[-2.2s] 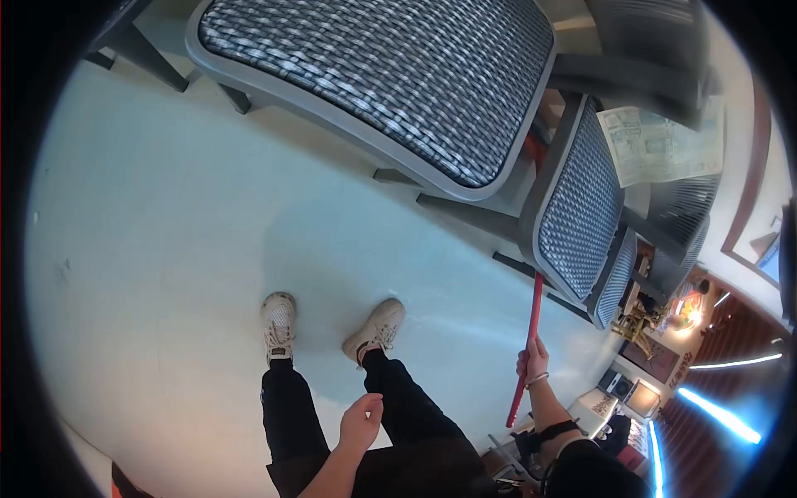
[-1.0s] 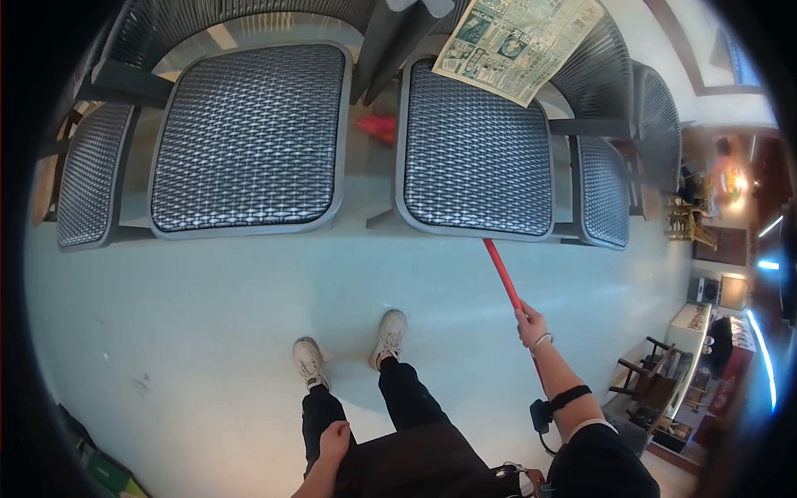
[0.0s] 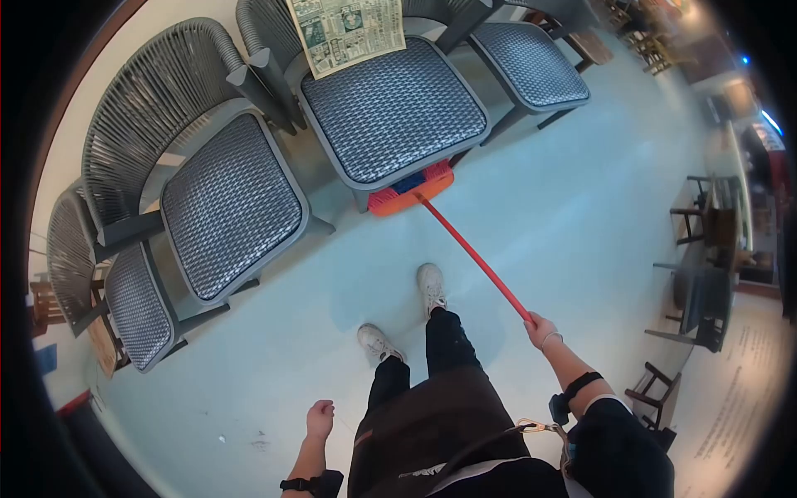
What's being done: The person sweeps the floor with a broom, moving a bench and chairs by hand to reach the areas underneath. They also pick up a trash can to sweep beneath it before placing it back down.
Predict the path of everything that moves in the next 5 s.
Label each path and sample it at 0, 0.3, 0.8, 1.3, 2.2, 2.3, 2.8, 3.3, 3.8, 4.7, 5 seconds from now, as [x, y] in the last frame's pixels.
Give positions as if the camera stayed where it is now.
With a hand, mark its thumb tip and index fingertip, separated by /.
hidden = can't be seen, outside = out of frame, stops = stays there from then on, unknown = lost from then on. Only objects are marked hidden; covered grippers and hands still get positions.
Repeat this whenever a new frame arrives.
red-handled broom: [458, 239] [476, 281] [474, 286] [551, 277] [554, 210] [552, 205] [519, 152] [503, 126] [481, 108] [513, 120] [506, 118]
left hand: [331, 407]/[332, 403] [326, 405]/[327, 402] [338, 390]/[340, 389] [359, 305]/[361, 308] [448, 161]/[436, 118] [450, 161]/[437, 117] [439, 157]/[430, 119] [435, 153]/[426, 120] [435, 151]/[427, 120] unknown
right hand: [527, 322]/[528, 314] [542, 371]/[545, 357] [509, 381]/[516, 360] [569, 384]/[576, 366] [616, 303]/[613, 294] [618, 302]/[615, 291] [591, 237]/[586, 225] [554, 163]/[548, 154] [523, 143]/[520, 141] [540, 189]/[544, 181] [511, 167]/[516, 163]

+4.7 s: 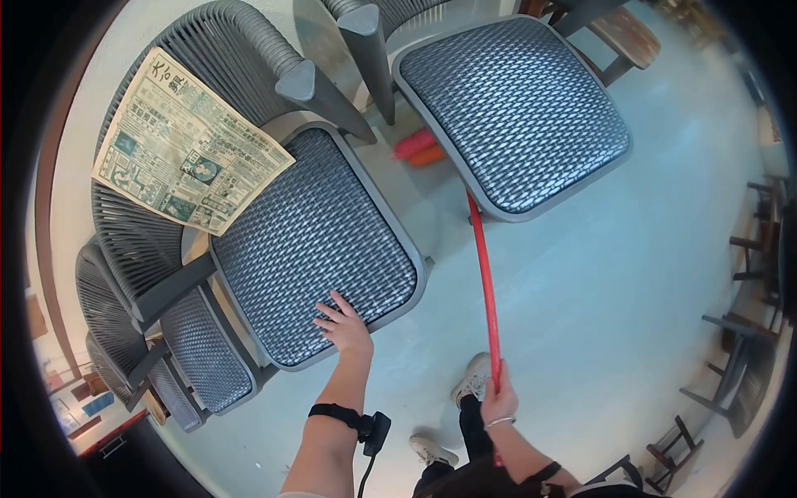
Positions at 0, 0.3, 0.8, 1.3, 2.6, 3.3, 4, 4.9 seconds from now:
red-handled broom: [481, 243] [472, 234] [477, 218] [477, 220] [473, 244] [464, 314] [521, 437] [477, 432]
right hand: [491, 381]/[505, 361] [463, 334]/[477, 318] [490, 281]/[499, 260] [483, 304]/[495, 286] [502, 363]/[511, 340] [511, 407]/[516, 386] outside/[538, 486] [463, 459]/[470, 449]

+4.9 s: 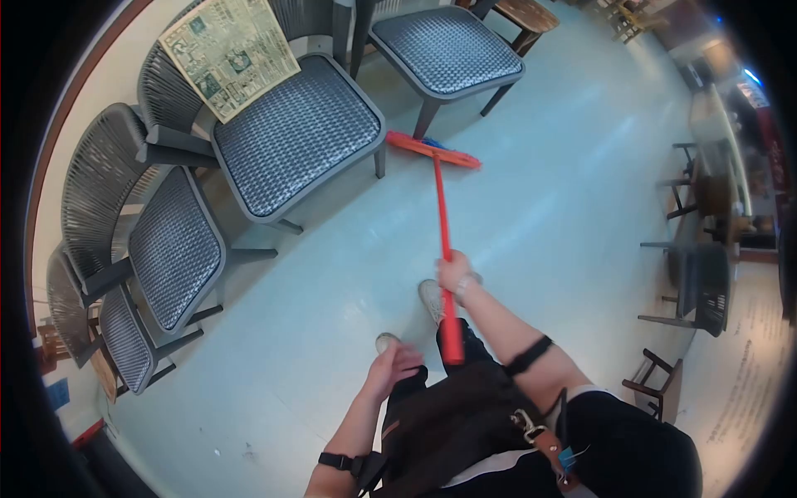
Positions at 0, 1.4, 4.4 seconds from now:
red-handled broom: [443, 224] [484, 183] [325, 425]
left hand: [393, 342]/[413, 345] [476, 287]/[476, 290] outside
right hand: [438, 261]/[442, 259] [467, 217]/[474, 212] [328, 451]/[337, 456]

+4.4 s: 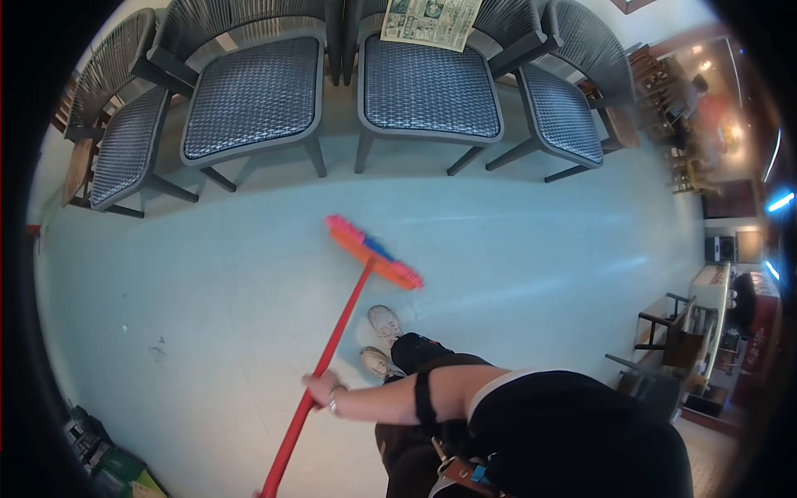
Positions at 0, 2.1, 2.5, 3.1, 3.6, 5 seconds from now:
red-handled broom: [336, 336] [567, 361] [599, 330] [634, 289] [650, 221] [613, 237]
right hand: [301, 376]/[306, 388] [582, 416]/[578, 415] unknown

